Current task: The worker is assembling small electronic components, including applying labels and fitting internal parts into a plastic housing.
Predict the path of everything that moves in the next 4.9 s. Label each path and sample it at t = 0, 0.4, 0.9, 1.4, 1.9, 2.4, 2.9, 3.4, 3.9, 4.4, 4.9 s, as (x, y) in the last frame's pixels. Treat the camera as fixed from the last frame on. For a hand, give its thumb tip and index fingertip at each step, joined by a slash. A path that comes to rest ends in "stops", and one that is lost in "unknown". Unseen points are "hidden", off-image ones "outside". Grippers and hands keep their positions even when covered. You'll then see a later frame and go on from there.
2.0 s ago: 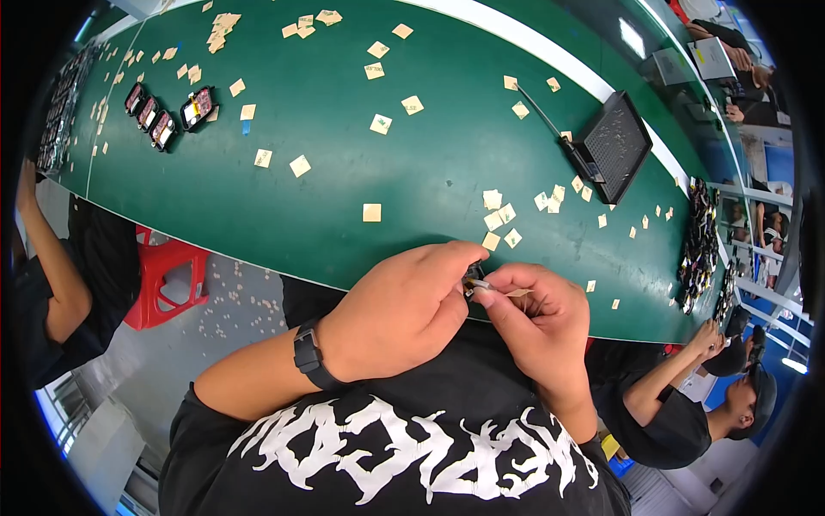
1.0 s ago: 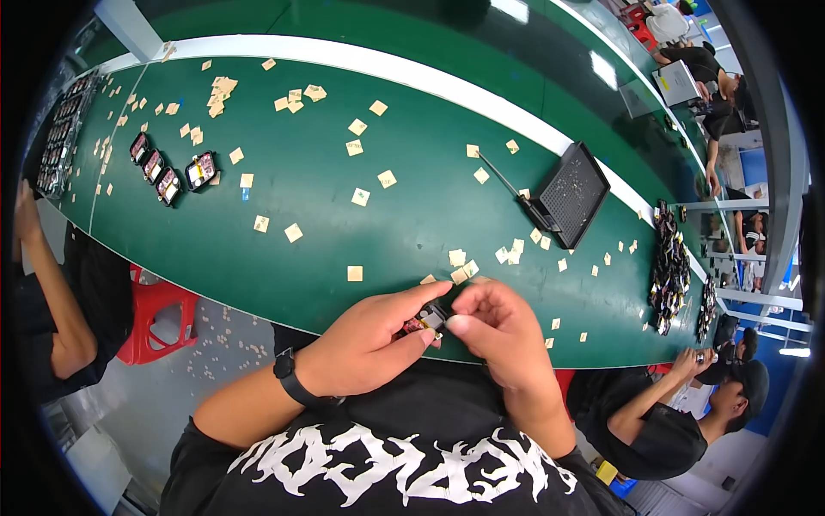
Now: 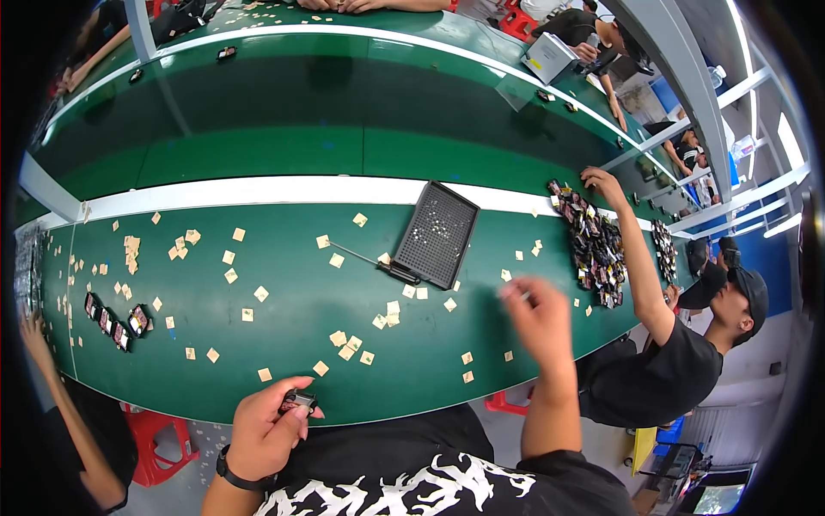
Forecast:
black watch housing with circuit board: (300, 402) (298, 405) (287, 430) (284, 419) (244, 392) (156, 347) stops
black watch housing with circuit board: hidden hidden hidden (472, 338) (374, 387) (374, 390) (330, 387) (323, 380) stops
metal tweezers: hidden hidden hidden hidden hidden hidden (380, 385) (366, 382) (354, 381) (359, 377) (361, 376)
left hand: (304, 410)/(309, 381) (300, 430)/(294, 363) (284, 462)/(264, 389) (279, 448)/(262, 378) (245, 411)/(226, 377) (149, 351)/(140, 334) (330, 395)/(344, 372) (329, 392)/(329, 354) (327, 386)/(325, 346) (323, 390)/(337, 362) (325, 390)/(336, 358)
right hand: (507, 293)/(512, 285) (565, 195)/(570, 181) (556, 176)/(557, 167) (469, 349)/(450, 318) (381, 405)/(363, 367) (373, 402)/(366, 367) (359, 407)/(361, 369) (370, 377)/(381, 384) (359, 389)/(364, 383) (362, 391)/(367, 385) (353, 418)/(352, 376)

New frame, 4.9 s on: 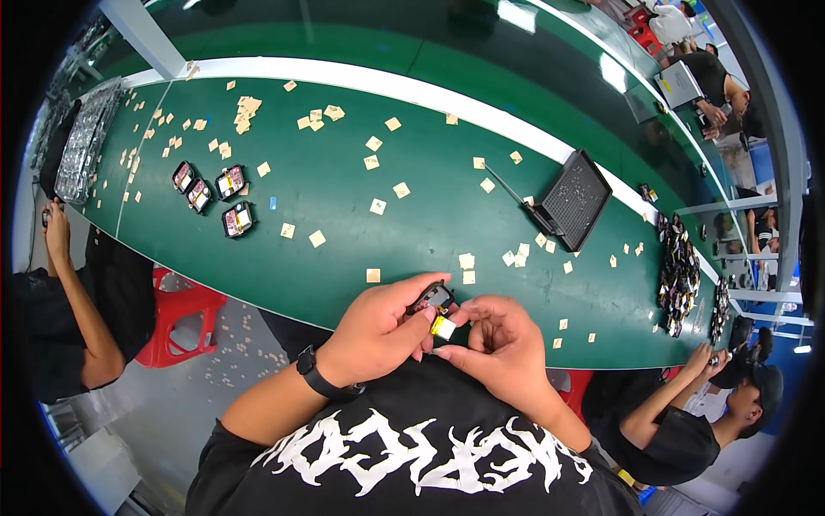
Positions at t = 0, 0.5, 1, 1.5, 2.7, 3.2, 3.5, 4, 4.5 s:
black watch housing with circuit board: (434, 302) (435, 303) (441, 300) (441, 301) (429, 308) (432, 321) (430, 324) (424, 334) (429, 328)
metal tweezers: (464, 310) (468, 309) (471, 309) (467, 311) (470, 319) (449, 348) (459, 349) (502, 337) (538, 326)
left hand: (429, 313)/(448, 283) (428, 315)/(447, 283) (429, 315)/(447, 284) (427, 319)/(447, 280) (418, 322)/(443, 281) (415, 332)/(451, 296) (409, 333)/(453, 306) (403, 338)/(452, 306) (419, 335)/(452, 296)
right hand: (447, 350)/(464, 305) (460, 314)/(457, 303) (456, 319)/(462, 305) (446, 316)/(445, 305) (458, 320)/(457, 301) (462, 333)/(448, 320) (460, 335)/(447, 321) (529, 329)/(542, 337) (516, 324)/(526, 321)

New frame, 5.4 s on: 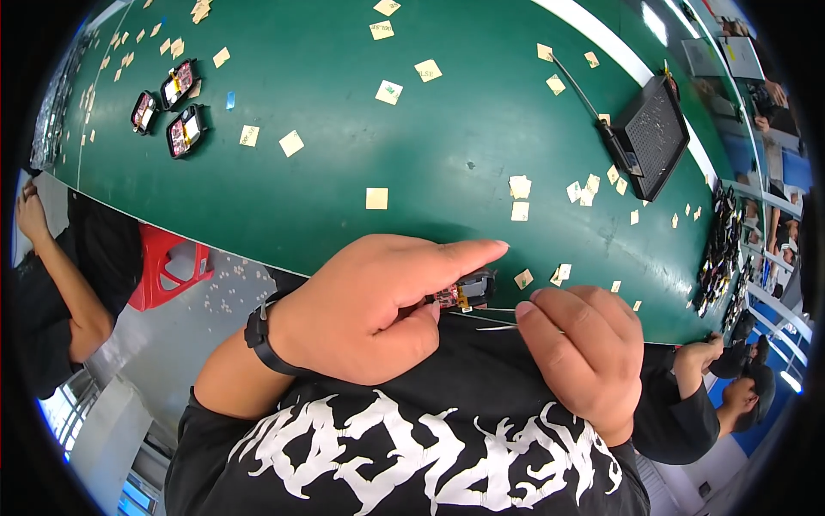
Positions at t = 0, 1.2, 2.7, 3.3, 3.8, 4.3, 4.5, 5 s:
black watch housing with circuit board: (464, 290) (466, 299) (465, 335) (375, 319) (259, 123) (245, 124) stops
black watch housing with circuit board: (670, 83) (670, 83) (640, 35) (634, 63) (528, 264) (452, 203) (441, 203) (461, 231)
metal tweezers: (503, 319) (474, 321) hidden hidden (540, 280) (516, 209) (509, 216) (490, 241)
left hand: (415, 307)/(500, 248) (414, 318)/(502, 254) (417, 379)/(507, 286) (355, 361)/(365, 263) (250, 145)/(238, 107) (448, 223)/(465, 179) (445, 220)/(459, 182) (452, 238)/(465, 196)
right hand: (528, 325)/(528, 316) (517, 326)/(510, 307) (646, 61)/(639, 8) (637, 93)/(632, 36) (530, 283)/(530, 214) (473, 227)/(493, 167) (510, 237)/(512, 215) (494, 256)/(506, 248)

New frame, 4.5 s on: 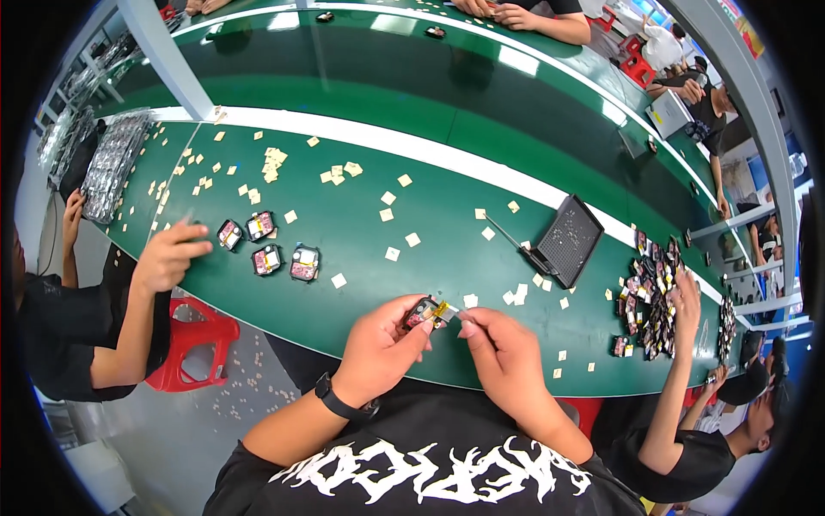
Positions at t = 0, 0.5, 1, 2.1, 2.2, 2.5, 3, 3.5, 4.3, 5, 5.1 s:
black watch housing with circuit board: (423, 313) (433, 326) (427, 327) (423, 328) (425, 329) (422, 328) (427, 329) (431, 326) (425, 326) (424, 360) (408, 373)
metal tweezers: (464, 319) (456, 335) (464, 340) (460, 346) (460, 346) (459, 347) (465, 341) (466, 336) (472, 317) hidden hidden
left hand: (428, 326)/(435, 304) (432, 336)/(438, 311) (430, 335)/(442, 320) (428, 338)/(441, 321) (428, 338)/(441, 322) (425, 339)/(439, 320) (423, 337)/(436, 319) (424, 335)/(438, 316) (426, 337)/(433, 303) (406, 377)/(441, 324) (395, 394)/(433, 334)
right hand: (466, 330)/(466, 318) (459, 345)/(466, 338) (458, 345)/(458, 342) (460, 344)/(461, 338) (463, 343)/(463, 335) (446, 351)/(444, 329) (447, 339)/(447, 334) (442, 338)/(443, 335) (443, 334)/(447, 327) (634, 248)/(639, 227) (638, 253)/(639, 227)

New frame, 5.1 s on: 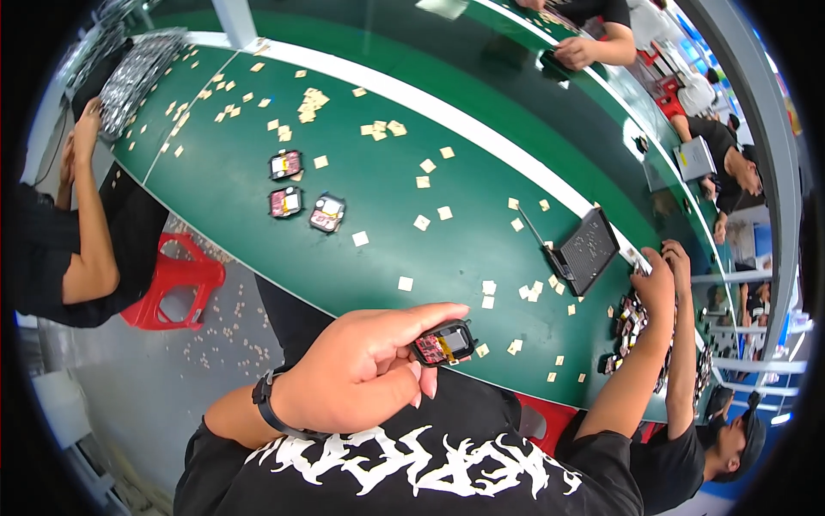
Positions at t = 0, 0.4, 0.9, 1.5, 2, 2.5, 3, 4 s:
black watch housing with circuit board: (443, 343) (434, 352) (447, 355) (443, 370) (445, 367) (451, 379) (447, 374) (416, 356)
black watch housing with circuit board: (641, 264) (639, 261) (511, 346) (500, 338) stops
metal tweezers: hidden hidden (514, 368) (499, 419) (464, 391) (452, 400) (447, 396) (530, 347)
left hand: (409, 366)/(459, 309) (391, 373)/(450, 314) (403, 374)/(462, 319) (411, 385)/(458, 332) (413, 374)/(451, 333) (411, 372)/(461, 340) (422, 370)/(460, 339) (379, 363)/(427, 321)
right hand: (639, 277)/(645, 252) (639, 276)/(643, 253) (516, 361)/(516, 331) (459, 416)/(518, 398) (495, 383)/(497, 376) (476, 391)/(475, 386) (477, 393)/(477, 388) (511, 366)/(526, 326)

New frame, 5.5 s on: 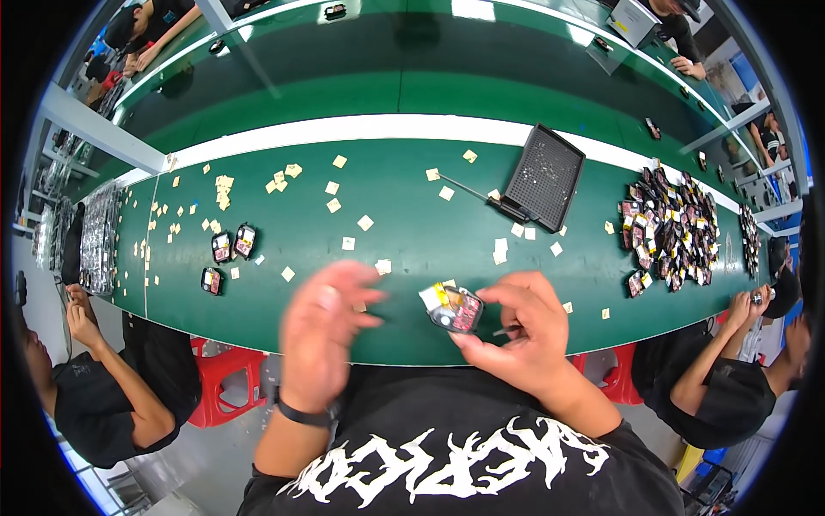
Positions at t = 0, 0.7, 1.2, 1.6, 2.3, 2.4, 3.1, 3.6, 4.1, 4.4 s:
black watch housing with circuit board: (455, 308) (408, 306) (416, 305) (410, 304) (417, 305) (418, 305) (422, 309) (421, 309) (393, 303) (384, 300)
metal tweezers: (508, 332) (450, 314) (449, 317) (450, 316) (465, 299) (465, 295) (456, 318) (467, 284) (451, 289) (471, 287)
left hand: (335, 291)/(354, 264) (410, 315)/(415, 283) (412, 320)/(414, 273) (406, 320)/(419, 278) (410, 317)/(419, 282) (411, 317)/(421, 285) (413, 323)/(426, 296) (409, 328)/(426, 298) (393, 313)/(404, 279) (388, 307)/(394, 273)
right hand: (457, 336)/(480, 295) (454, 327)/(462, 314) (450, 324)/(457, 318) (449, 327)/(452, 315) (435, 324)/(436, 298) (433, 323)/(437, 304) (433, 320)/(435, 314) (422, 306)/(434, 296) (429, 297)/(435, 294) (459, 299)/(461, 299)

